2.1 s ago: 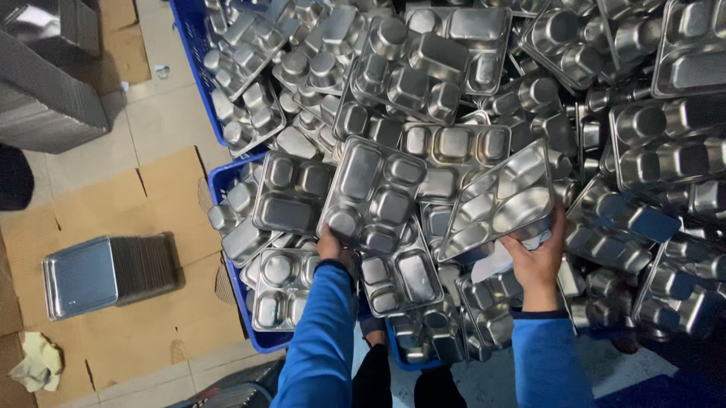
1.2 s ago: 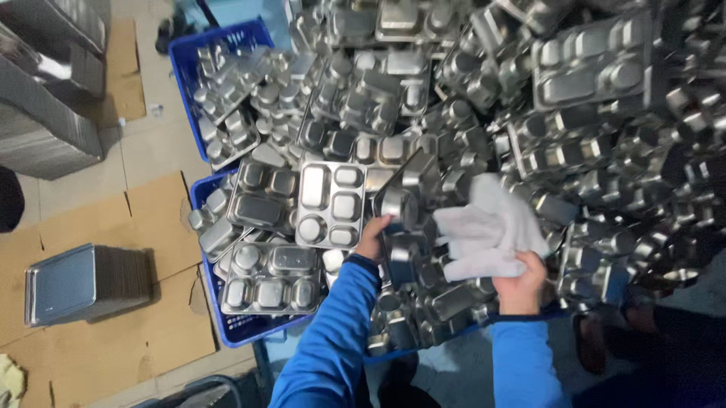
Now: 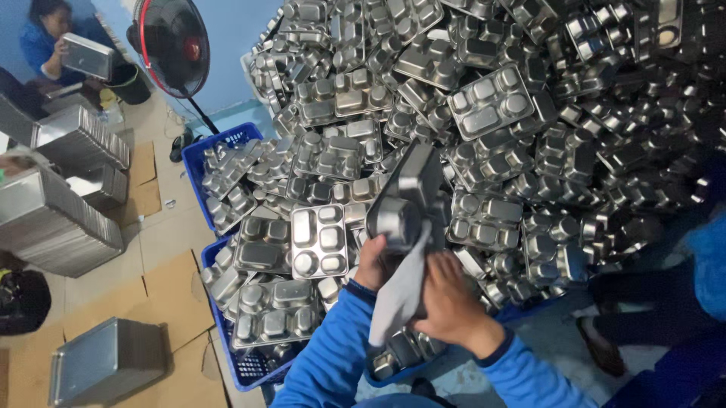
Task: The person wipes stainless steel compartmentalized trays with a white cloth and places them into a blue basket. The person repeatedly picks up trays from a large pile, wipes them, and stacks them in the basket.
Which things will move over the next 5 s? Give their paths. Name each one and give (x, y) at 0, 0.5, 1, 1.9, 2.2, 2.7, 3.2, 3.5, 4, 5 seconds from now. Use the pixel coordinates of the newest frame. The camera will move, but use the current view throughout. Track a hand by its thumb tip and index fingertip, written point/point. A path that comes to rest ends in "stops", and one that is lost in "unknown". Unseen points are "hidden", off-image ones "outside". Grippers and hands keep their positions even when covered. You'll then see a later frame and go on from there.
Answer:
white cloth: (402, 289) (426, 328) (445, 284) (472, 237) (442, 231) (471, 260) (435, 307) (447, 277) (430, 282) (411, 240)
steel compartment tray: (406, 210) (397, 226) (416, 238) (377, 250) (403, 256) (370, 279) (378, 226) (412, 228) (385, 216) (393, 237)
left hand: (381, 241)/(402, 220) (353, 252)/(378, 233) (368, 285)/(394, 240) (313, 297)/(354, 244) (362, 337)/(382, 251) (287, 306)/(318, 259) (390, 316)/(393, 254) (392, 300)/(376, 241) (351, 252)/(349, 231) (358, 256)/(359, 226)
right hand: (415, 312)/(425, 260) (422, 315)/(432, 284) (434, 279)/(454, 249) (479, 213)/(472, 198) (430, 241)/(437, 218) (469, 209)/(453, 210) (445, 275)/(429, 267) (445, 261)/(440, 254) (412, 272)/(428, 259) (403, 274)/(377, 256)

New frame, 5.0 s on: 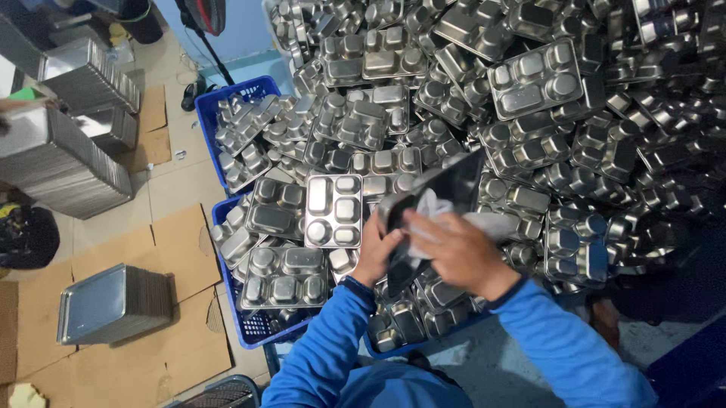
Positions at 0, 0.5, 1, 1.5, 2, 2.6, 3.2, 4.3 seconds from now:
white cloth: (454, 221) (461, 267) (428, 212) (467, 194) (436, 230) (463, 237) (453, 235) (468, 240)
steel compartment tray: (431, 215) (421, 204) (446, 214) (429, 235) (443, 235) (417, 240) (424, 221) (475, 150)
left hand: (395, 232)/(394, 201) (380, 218)/(382, 189) (411, 233)/(411, 200) (383, 227)/(394, 209) (383, 237)/(395, 209) (368, 254)/(375, 219) (366, 244)/(373, 219) (413, 219)/(419, 200)
right hand: (441, 254)/(416, 234) (466, 247)/(454, 222) (413, 251)/(409, 240) (477, 218)/(473, 195) (460, 224)/(460, 198) (474, 212)/(468, 201) (447, 247)/(448, 231) (473, 240)/(478, 222)

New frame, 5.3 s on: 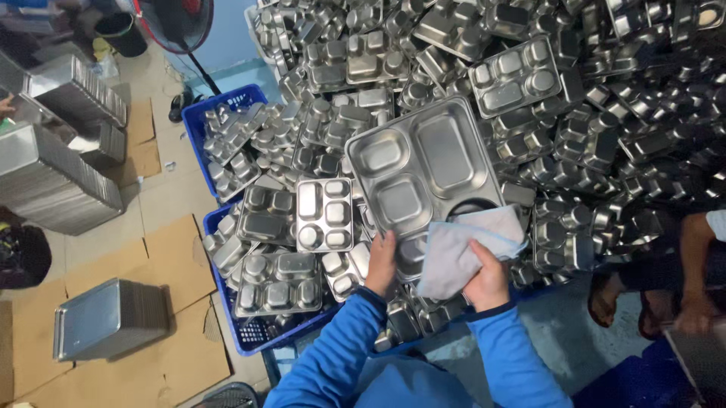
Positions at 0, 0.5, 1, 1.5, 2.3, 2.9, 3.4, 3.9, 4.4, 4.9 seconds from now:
white cloth: (465, 249) (521, 224) (469, 247) (521, 245) (305, 389) outside (280, 349) (363, 262) (446, 243) (459, 235)
steel compartment tray: (425, 184) (456, 228) (449, 219) (392, 207) outside outside stops
left hand: (390, 232)/(396, 230) (397, 247)/(399, 232) (394, 247)/(388, 220) (352, 254)/(331, 238) outside outside (262, 374)/(265, 360) (385, 286)/(375, 271) (432, 267)/(423, 255) (427, 239)/(430, 234)
right hand: (474, 243)/(474, 225) (507, 238)/(523, 211) (480, 225)/(470, 216) (533, 244)/(523, 235) (291, 390)/(292, 372) outside (296, 340)/(285, 326) (396, 275)/(390, 278) (475, 230)/(453, 226) (491, 215)/(471, 212)

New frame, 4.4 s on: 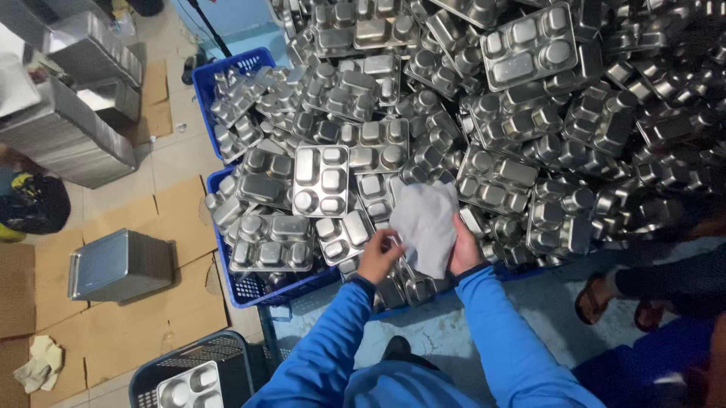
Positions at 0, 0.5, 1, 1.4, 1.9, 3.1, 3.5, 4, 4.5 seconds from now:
white cloth: (425, 224) (439, 217) (420, 216) (407, 217) (421, 228) (373, 155) (341, 158) (371, 159) (379, 163)
steel compartment tray: (321, 181) (321, 181) (321, 181) (321, 181) (321, 181) (336, 159) (348, 152) (356, 127) (393, 132)
left hand: (407, 248)/(401, 234) (404, 219)/(409, 214) (418, 218)/(412, 218) (410, 215)/(407, 190) (391, 219)/(371, 205) (327, 170)/(309, 169) (317, 154)/(306, 163) (312, 137)/(319, 122) (362, 142)/(376, 130)
right hand: (456, 214)/(435, 207) (476, 200)/(457, 193) (437, 218)/(434, 220) (441, 200)/(424, 199) (438, 213)/(439, 193) (357, 169)/(373, 153) (347, 152)/(371, 149) (379, 145)/(380, 147) (374, 156)/(405, 134)

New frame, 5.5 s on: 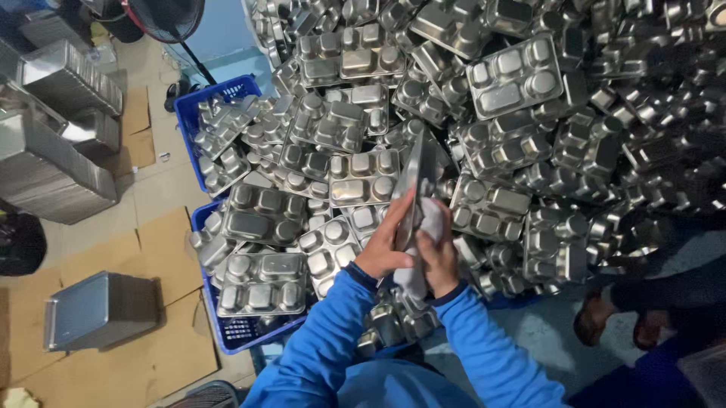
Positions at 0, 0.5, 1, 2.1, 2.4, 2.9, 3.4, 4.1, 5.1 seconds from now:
white cloth: (422, 244) (365, 275) (405, 274) (459, 215) (478, 222) (453, 206) (466, 263) (440, 272) (447, 208)
steel compartment tray: (413, 198) (362, 205) (356, 189) (384, 227) (376, 236) (399, 267) (382, 287) (381, 225) (381, 223)
left hand: (413, 262)/(410, 191) (352, 221)/(367, 191) (320, 215)/(356, 183) (327, 255)/(356, 217) (315, 258)/(349, 217) (372, 315)/(400, 242) (312, 265)/(347, 243) (400, 298)/(415, 231) (358, 230)/(361, 215)
right hand: (415, 238)/(428, 206) (365, 312)/(366, 259) (402, 281)/(406, 251) (450, 204)/(457, 177) (492, 188)/(481, 177) (447, 184)/(445, 185) (456, 217)/(439, 221) (466, 241)/(443, 236) (406, 252)/(451, 203)

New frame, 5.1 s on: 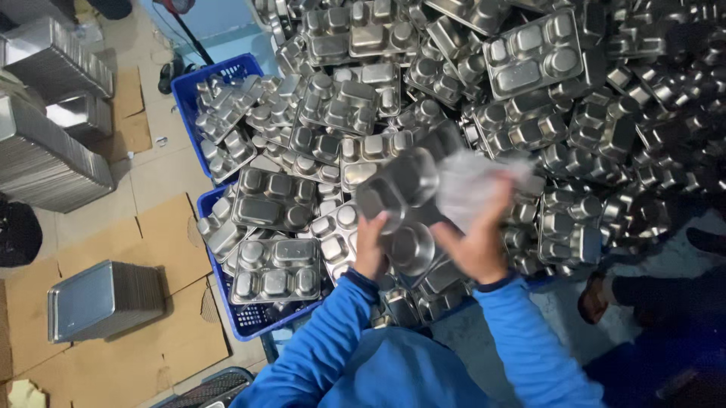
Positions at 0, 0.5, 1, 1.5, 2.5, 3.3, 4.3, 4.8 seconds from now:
white cloth: (476, 190) (434, 195) (405, 239) (435, 217) (500, 170) (431, 192) (465, 233) (379, 312)
steel compartment tray: (414, 204) (442, 210) (447, 207) (442, 166) (418, 198) (413, 211) (398, 263) (316, 311)
left hand: (381, 213)/(383, 198) (404, 223)/(403, 199) (394, 217)/(401, 181) (413, 203)/(394, 159) (353, 225)/(365, 204) (385, 241)/(381, 217) (340, 245)/(355, 230) (309, 366)/(306, 349)
right hand: (432, 234)/(480, 186) (415, 247)/(410, 233) (420, 225)/(406, 206) (408, 231)/(401, 213) (514, 186)/(514, 164) (422, 221)/(425, 209) (466, 242)/(466, 207) (376, 303)/(377, 285)

